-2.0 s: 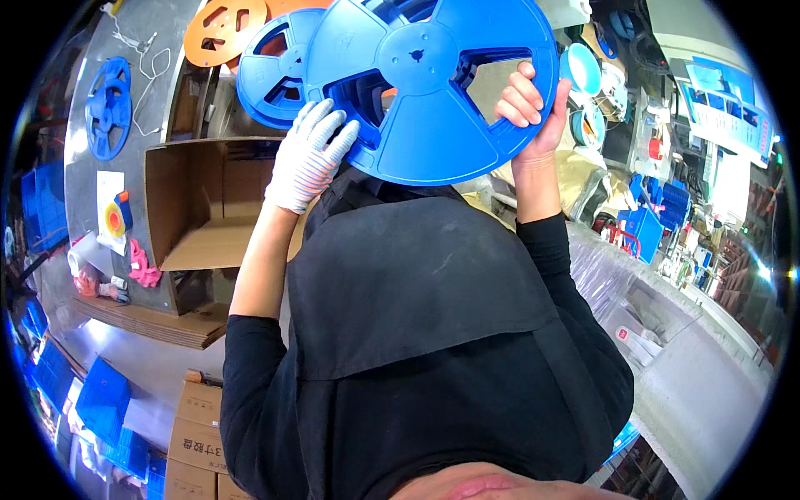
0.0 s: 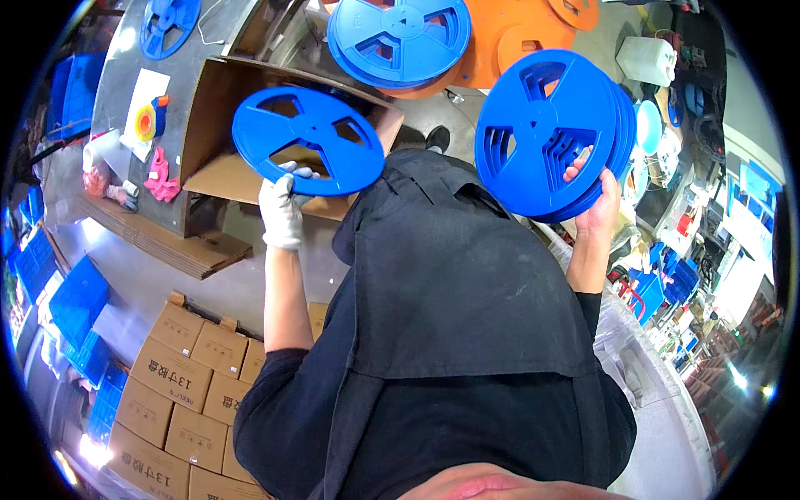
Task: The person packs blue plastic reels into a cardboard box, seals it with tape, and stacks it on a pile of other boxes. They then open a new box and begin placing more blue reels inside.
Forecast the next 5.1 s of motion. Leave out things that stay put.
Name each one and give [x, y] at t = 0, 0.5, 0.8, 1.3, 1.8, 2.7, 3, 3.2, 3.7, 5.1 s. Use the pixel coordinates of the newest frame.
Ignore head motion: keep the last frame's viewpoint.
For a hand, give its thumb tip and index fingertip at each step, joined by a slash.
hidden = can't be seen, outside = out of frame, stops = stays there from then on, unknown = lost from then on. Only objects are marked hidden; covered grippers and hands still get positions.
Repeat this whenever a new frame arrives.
blue plastic reel: [540, 127] [533, 109] [540, 111] [532, 96] [466, 74] [396, 27] [403, 20] [403, 20] [403, 20] hidden
blue plastic reel: hidden hidden hidden hidden [596, 129] [544, 130] [541, 114] [540, 103] [509, 94] [410, 17]
blue plastic reel: [559, 137] [537, 118] [543, 118] [530, 105] [604, 135] [558, 138] [558, 123] [550, 110] [567, 122] [556, 113]
left hand: [288, 173]/[292, 163] [317, 134]/[314, 129] [327, 120]/[308, 116] [417, 134]/[448, 122] [388, 155]/[392, 139] [376, 81]/[372, 72] [374, 87]/[359, 75] [408, 103]/[410, 77] [418, 120]/[432, 107] [373, 90]/[348, 72]
right hand: [604, 165]/[589, 148] [635, 177]/[616, 151] [636, 181]/[618, 153] [643, 162]/[616, 127] [652, 161]/[624, 129] [599, 147]/[575, 133] [633, 180]/[606, 147] [642, 184]/[617, 147] [657, 153]/[619, 108] [633, 184]/[621, 159]

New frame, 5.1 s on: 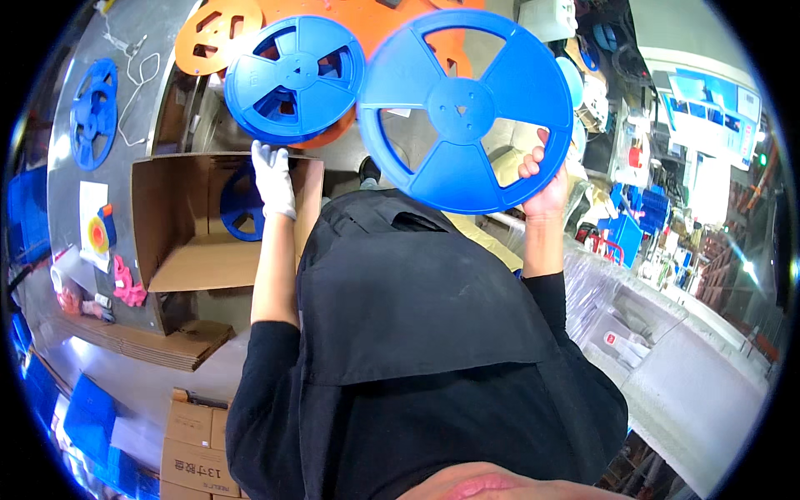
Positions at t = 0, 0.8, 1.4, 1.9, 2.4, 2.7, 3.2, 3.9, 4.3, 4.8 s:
blue plastic reel: [245, 203] [245, 203] [245, 203] [245, 203] [245, 203] [245, 203] [245, 203] [248, 196] [256, 173] [260, 175]
blue plastic reel: [461, 110] [395, 91] [360, 100] [360, 99] [269, 134] [227, 239] [255, 190] [256, 170] [259, 163] [266, 167]
left hand: [286, 149]/[260, 139] [337, 172]/[339, 158] [319, 193]/[323, 178] [316, 192]/[321, 176] [253, 242]/[253, 221] [251, 300]/[248, 292] [280, 205]/[268, 205] [265, 207]/[260, 210] [259, 187]/[266, 182] [260, 184]/[264, 187]
right hand: [560, 148]/[539, 129] [593, 120]/[530, 84] [542, 118]/[502, 103] [513, 110]/[479, 101] [444, 96]/[410, 101] [326, 172]/[319, 183] [258, 207]/[261, 197] [253, 165]/[257, 163] [274, 178]/[275, 165] [307, 190]/[304, 186]

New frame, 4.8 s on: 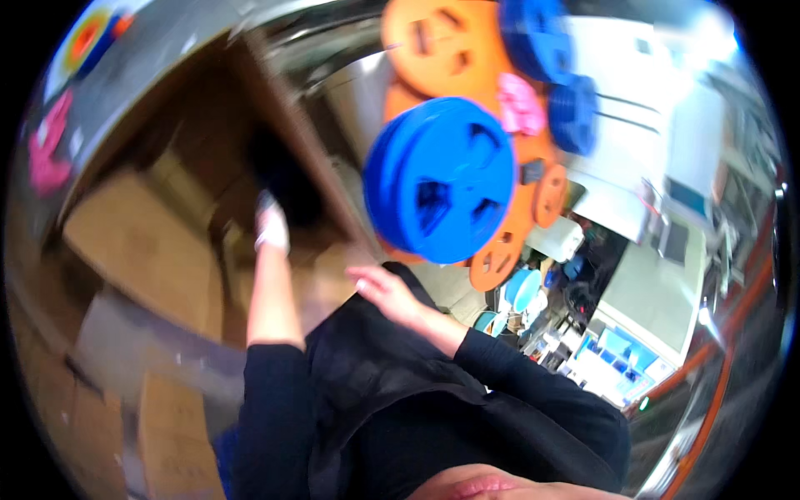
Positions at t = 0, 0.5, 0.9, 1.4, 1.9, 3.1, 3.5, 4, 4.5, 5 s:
stack of blue reels: [538, 35] [538, 35] [545, 36] [553, 37] [578, 213] [563, 313] [572, 337] [550, 336] [537, 331] [545, 329]
blue plastic reel: hidden [571, 35] [557, 35] [579, 41] [619, 239] [602, 344] [591, 307] [560, 301] [531, 329] [273, 245]
blue plastic reel: hidden hidden hidden hidden hidden hidden [567, 335] [549, 334] [535, 327] [541, 321]
left hand: [271, 187]/[265, 187] [260, 277]/[255, 270] [301, 348]/[290, 346] [275, 328]/[262, 321] [266, 279]/[256, 260] [496, 364]/[519, 355] [499, 378]/[506, 349] [468, 387]/[467, 353] [458, 414]/[446, 371] [286, 275]/[275, 262]
right hand: [358, 286]/[350, 271] [537, 57]/[542, 52] [490, 14]/[508, 14] [543, 49]/[540, 46] [660, 292]/[648, 280] [615, 367]/[607, 354] [609, 361]/[599, 354] [595, 365]/[586, 359] [597, 358]/[587, 353] [605, 363]/[591, 360]

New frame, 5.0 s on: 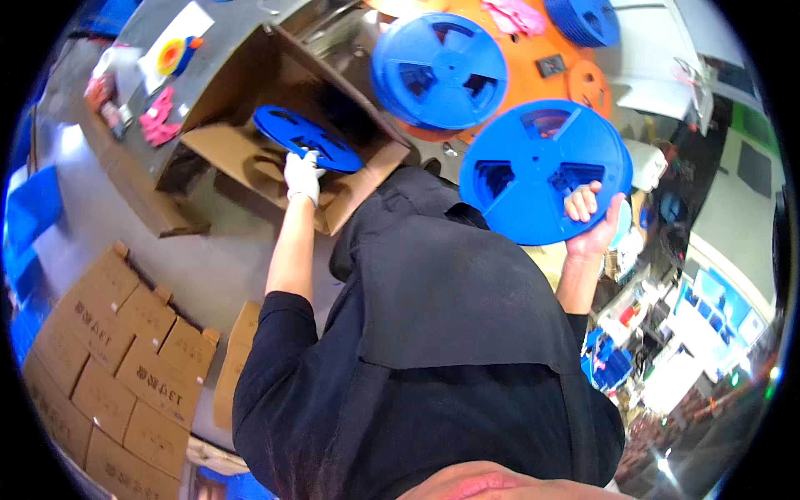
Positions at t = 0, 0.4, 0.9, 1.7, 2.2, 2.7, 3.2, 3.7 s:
stack of blue reels: [544, 169] [542, 152] [535, 129] [519, 130] [561, 168] [553, 168] [545, 168] [558, 173]
blue plastic reel: [536, 160] [534, 145] [530, 121] [504, 112] [439, 81] [433, 87] [433, 71] [422, 58]
left hand: [313, 151]/[307, 147] [334, 130]/[317, 112] [406, 130]/[444, 132] [406, 154]/[430, 143] [374, 172]/[377, 150] [371, 177]/[374, 157] [386, 144]/[386, 126] [383, 111]/[375, 104]
right hand: [624, 195]/[597, 186] [633, 221]/[605, 205] [641, 204]/[615, 193] [638, 168]/[595, 142] [619, 196]/[590, 183] [613, 194]/[581, 179] [607, 193]/[584, 176] [611, 218]/[594, 196]

